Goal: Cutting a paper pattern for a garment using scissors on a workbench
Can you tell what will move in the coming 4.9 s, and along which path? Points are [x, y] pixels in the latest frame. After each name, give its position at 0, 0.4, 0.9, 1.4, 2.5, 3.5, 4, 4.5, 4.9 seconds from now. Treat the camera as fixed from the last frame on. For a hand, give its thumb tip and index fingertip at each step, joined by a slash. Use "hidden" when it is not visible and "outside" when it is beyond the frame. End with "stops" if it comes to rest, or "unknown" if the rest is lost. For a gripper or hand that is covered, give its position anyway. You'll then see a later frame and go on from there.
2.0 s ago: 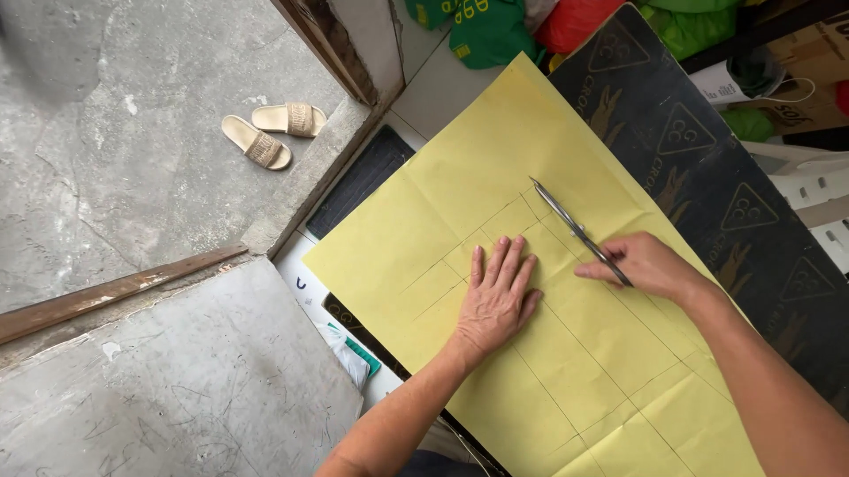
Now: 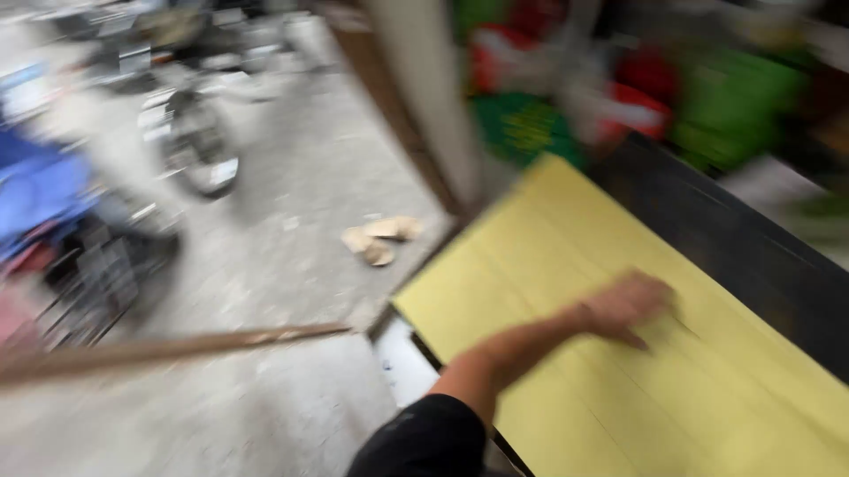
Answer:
yellow pattern sheet with pencil lines: [624, 358] [723, 468] outside outside outside outside outside outside outside
large creased yellow paper sheet: outside outside [685, 316] [580, 290] outside stops
left hand: [652, 347]/[675, 299] [688, 356]/[697, 336] [773, 373]/[790, 333] [627, 259]/[629, 233] outside outside outside outside outside

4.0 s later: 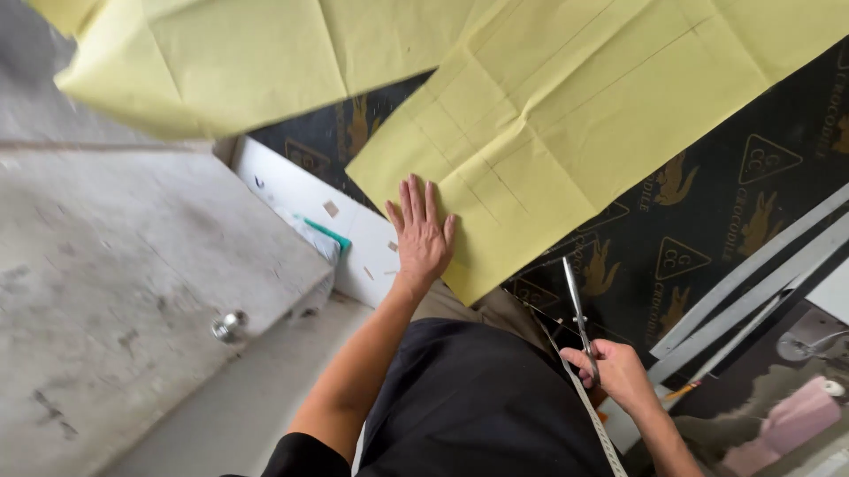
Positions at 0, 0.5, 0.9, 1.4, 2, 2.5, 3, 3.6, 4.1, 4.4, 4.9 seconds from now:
metal tailor scissors: [581, 322] [563, 288] [558, 279] [539, 260] [524, 242] [506, 225] [490, 207] [468, 188] [454, 172] [441, 160] [432, 151]
yellow pattern sheet with pencil lines: [584, 99] [556, 136] [541, 129] [529, 122] [511, 112] [498, 107] [495, 93] [485, 81] [476, 72] [479, 67] [444, 178]
left hand: [455, 216]/[427, 182] [489, 235]/[437, 185] [489, 235]/[437, 183] [488, 234]/[436, 182] [487, 234]/[434, 181] [486, 236]/[433, 181] [484, 236]/[431, 180] [482, 236]/[429, 180] [480, 235]/[427, 180] [480, 234]/[427, 181] [444, 214]/[421, 180]
right hand: [563, 350]/[586, 370] [563, 327]/[583, 332] [556, 321]/[576, 318] [534, 299]/[557, 303] [517, 280]/[541, 284] [502, 263]/[527, 268] [486, 245]/[513, 250] [465, 222]/[491, 230] [449, 206]/[477, 214] [437, 195]/[465, 203] [432, 179]/[458, 189]

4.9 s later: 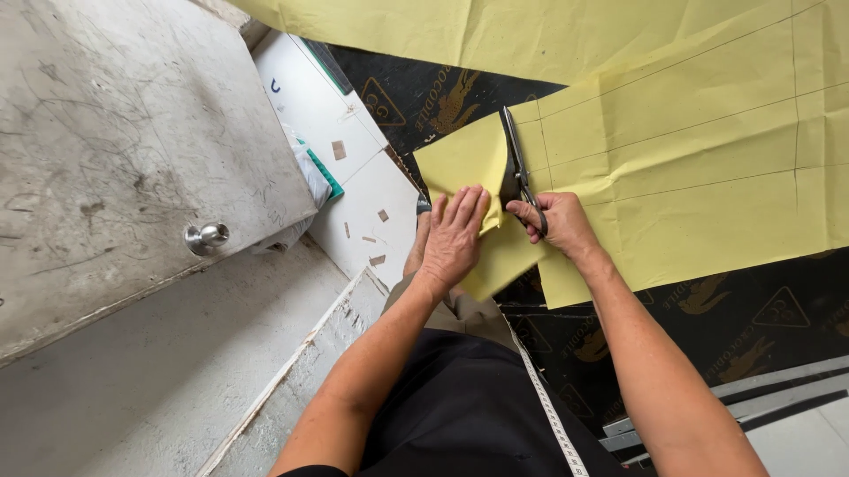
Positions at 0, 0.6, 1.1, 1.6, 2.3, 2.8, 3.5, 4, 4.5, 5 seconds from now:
metal tailor scissors: [519, 175] [516, 190] [506, 204] [515, 257] [488, 373] [515, 359] [515, 354] [514, 352] [514, 343] [518, 339]
yellow pattern sheet with pencil lines: [696, 159] [696, 159] [696, 159] [696, 159] [659, 264] [644, 282] [634, 283] [636, 285] [623, 273] [624, 269]
small yellow paper offcut: [471, 192] [366, 344] [167, 300] hidden hidden hidden hidden hidden hidden hidden
left hand: [489, 233]/[486, 192] [355, 351]/[354, 327] [128, 317]/[150, 303] [323, 235]/[323, 226] [584, 295]/[620, 262] [583, 305]/[617, 267] [576, 300]/[613, 266] [577, 299]/[613, 266] [552, 296]/[584, 274] [546, 297]/[580, 275]
right hand: [506, 202]/[525, 222] [506, 213]/[524, 235] [499, 236]/[514, 251] [490, 277]/[508, 300] [469, 390]/[457, 407] [484, 359]/[496, 397] [483, 352]/[480, 379] [482, 352]/[477, 382] [487, 338]/[472, 357] [491, 335]/[475, 357]

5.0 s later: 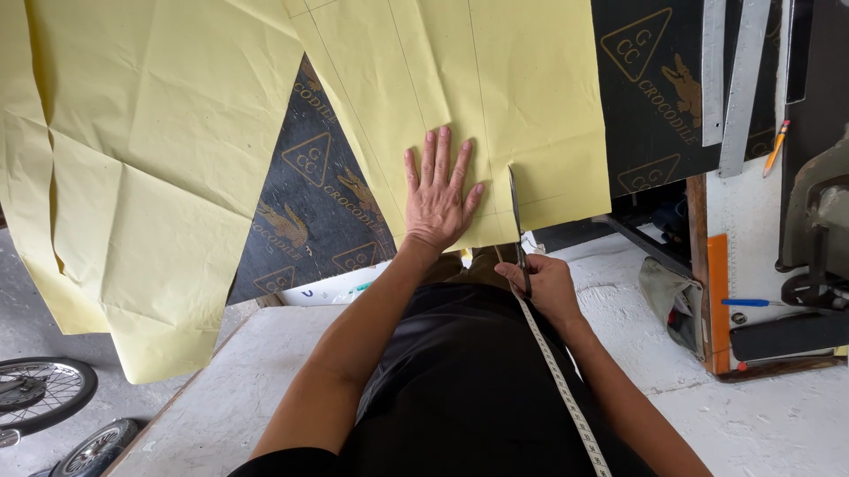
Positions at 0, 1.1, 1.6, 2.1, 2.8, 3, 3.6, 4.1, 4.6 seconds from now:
metal tailor scissors: [517, 232] [510, 190] [509, 161] [507, 135] [503, 90] [502, 78] [504, 77] [531, 213] [536, 250]
yellow pattern sheet with pencil lines: [464, 99] [453, 74] [446, 59] [442, 49] [436, 35] [433, 31] [438, 41] [449, 71] [448, 95]
left hand: [483, 185]/[471, 140] [487, 202]/[475, 159] [486, 205]/[475, 162] unknown
right hand: [497, 262]/[517, 284] [486, 223]/[507, 250] [482, 196]/[502, 224] [479, 167]/[499, 195] [475, 124]/[495, 156] [475, 112]/[497, 143] [475, 113]/[495, 145] [507, 242]/[526, 268] [512, 276]/[527, 297]

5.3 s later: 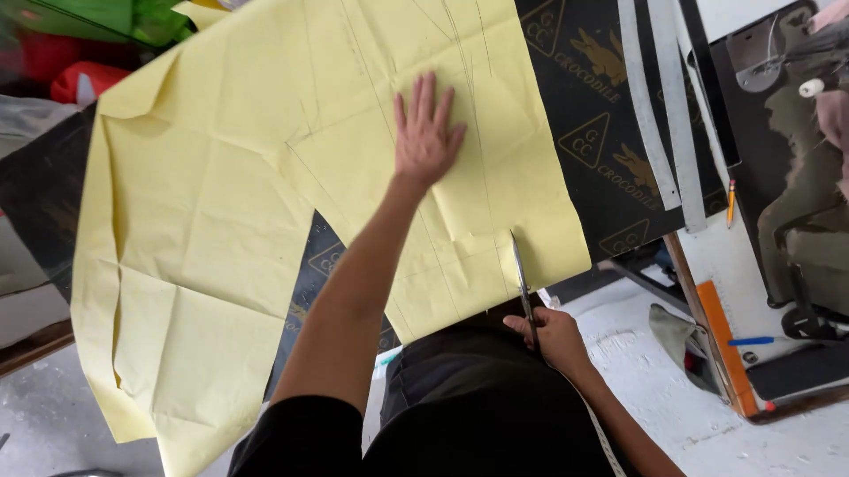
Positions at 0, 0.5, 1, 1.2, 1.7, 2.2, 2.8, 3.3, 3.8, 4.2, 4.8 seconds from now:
metal tailor scissors: [523, 288] [520, 257] [517, 233] [517, 230] [514, 207] [510, 188] [505, 155] [502, 134] [496, 108] [495, 89] [487, 54]
yellow pattern sheet with pencil lines: [444, 192] [444, 168] [445, 163] [444, 160] [443, 156] [438, 154] [434, 147] [429, 138] stops
left hand: [465, 124]/[449, 84] [482, 97]/[450, 47] [484, 98]/[452, 43] [485, 99]/[452, 40] [483, 91]/[455, 34] [480, 86]/[455, 34] [478, 83]/[457, 30] [475, 82]/[457, 32] stops
right hand: [505, 318]/[531, 338] [500, 289]/[517, 303] [497, 268]/[532, 282] [498, 262]/[525, 283] [494, 240]/[521, 262] [489, 219]/[517, 241] [482, 189]/[511, 212] [478, 166]/[502, 188] [472, 139]/[499, 166] [470, 121]/[499, 145] [467, 91]/[494, 116]

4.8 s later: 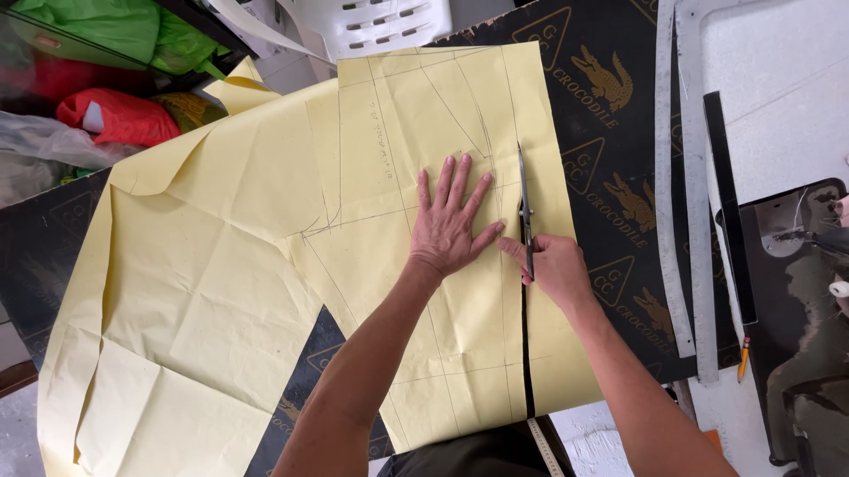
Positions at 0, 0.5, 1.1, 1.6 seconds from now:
metal tailor scissors: [524, 212] [524, 188] [522, 166] [517, 141]
right hand: [499, 244]/[524, 272] [494, 219]/[522, 247] [499, 195]/[518, 221] [505, 183]/[511, 201]

